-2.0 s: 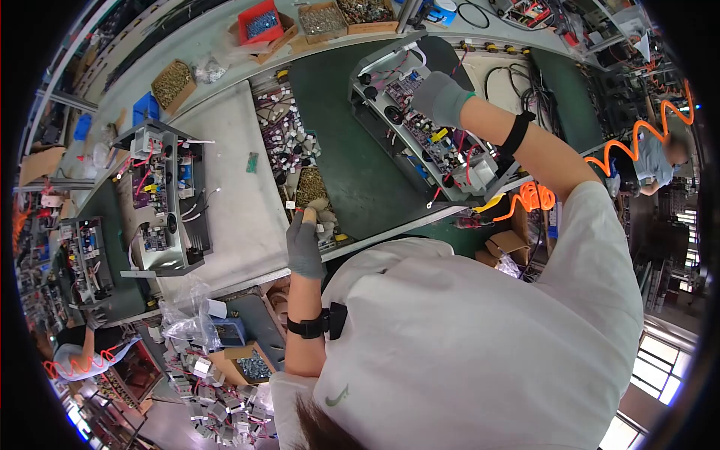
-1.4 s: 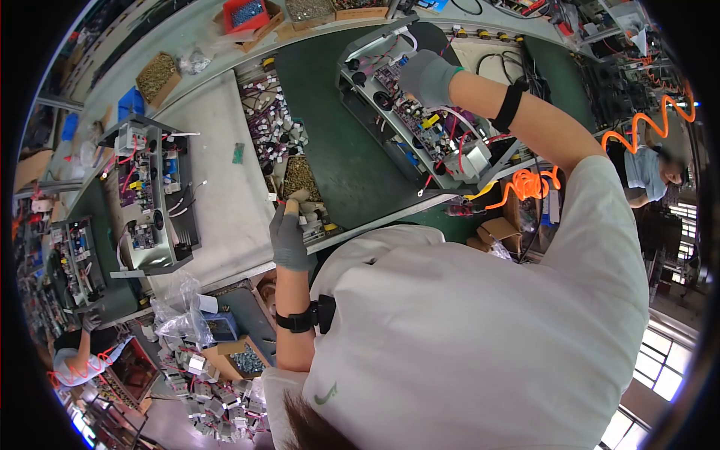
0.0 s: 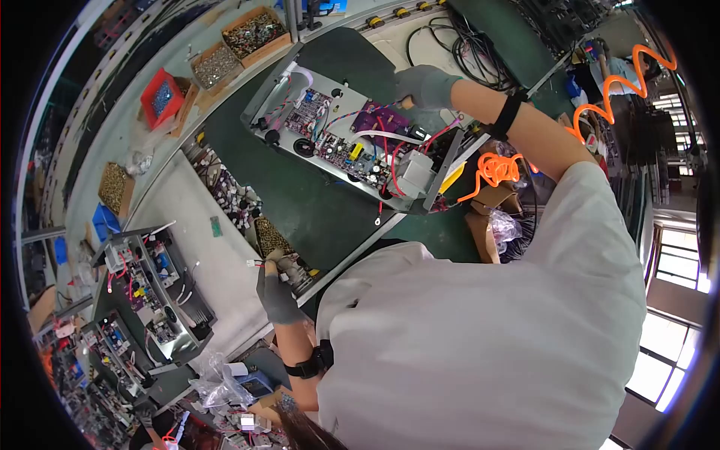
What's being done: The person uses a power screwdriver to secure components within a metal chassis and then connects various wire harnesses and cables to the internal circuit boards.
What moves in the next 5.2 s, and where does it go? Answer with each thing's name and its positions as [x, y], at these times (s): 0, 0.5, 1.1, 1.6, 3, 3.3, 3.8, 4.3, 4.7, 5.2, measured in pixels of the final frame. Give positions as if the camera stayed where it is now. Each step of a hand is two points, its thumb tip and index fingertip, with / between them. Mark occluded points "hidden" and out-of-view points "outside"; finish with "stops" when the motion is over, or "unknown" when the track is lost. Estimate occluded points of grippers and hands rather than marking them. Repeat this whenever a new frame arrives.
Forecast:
small white connector with short red and black wires: [254, 263] [271, 241] [277, 238] [281, 241] [282, 243] [281, 244] [281, 242] [281, 240] [288, 234] [291, 222]
left hand: [266, 262]/[280, 253] [286, 239]/[298, 232] [292, 238]/[303, 232] [297, 241]/[306, 234] [296, 242]/[306, 234] [295, 242]/[305, 235] [297, 240]/[304, 233] [296, 241]/[306, 234] [303, 233]/[312, 227] [308, 221]/[319, 214]
right hand: [406, 104]/[402, 98] [405, 127]/[397, 118] [406, 124]/[402, 118] [411, 125]/[404, 121] [418, 128]/[405, 119] [416, 126]/[405, 120] [416, 124]/[411, 122] [413, 123]/[408, 120] stops

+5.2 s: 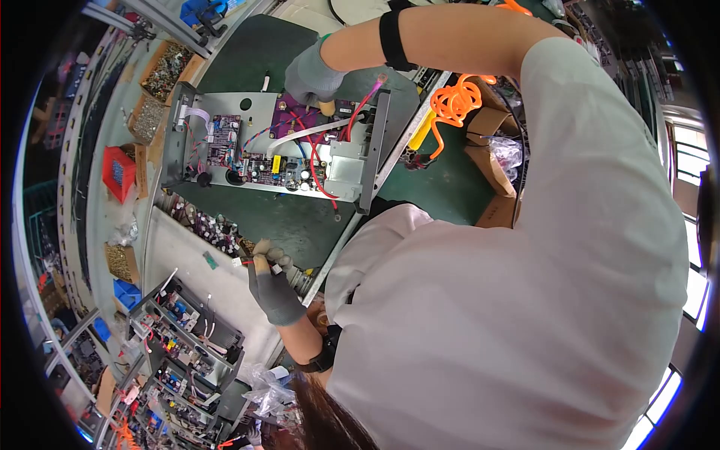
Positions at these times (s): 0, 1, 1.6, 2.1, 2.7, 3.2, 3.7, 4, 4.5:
small white connector with short red and black wires: [241, 262] [382, 73] [387, 92] [386, 96] [382, 89] [354, 119] [294, 241] [289, 198] hidden
twisted multicolored wire harness: [268, 128] [253, 145] [319, 120] [315, 147] [323, 124] [261, 135] stops
left hand: [255, 256]/[266, 241] [311, 117]/[308, 111] [317, 116]/[310, 109] [323, 118]/[310, 113] [322, 109]/[309, 111] [292, 144]/[282, 132] [291, 242]/[308, 234] [275, 247]/[281, 235] [298, 236]/[282, 222]
right hand: [328, 101]/[323, 97] [372, 85]/[379, 79] [379, 105]/[387, 85] [369, 108]/[385, 92] [372, 101]/[378, 87] [365, 124]/[353, 110] [315, 235]/[285, 238] [310, 192]/[294, 191] [330, 128]/[338, 120]

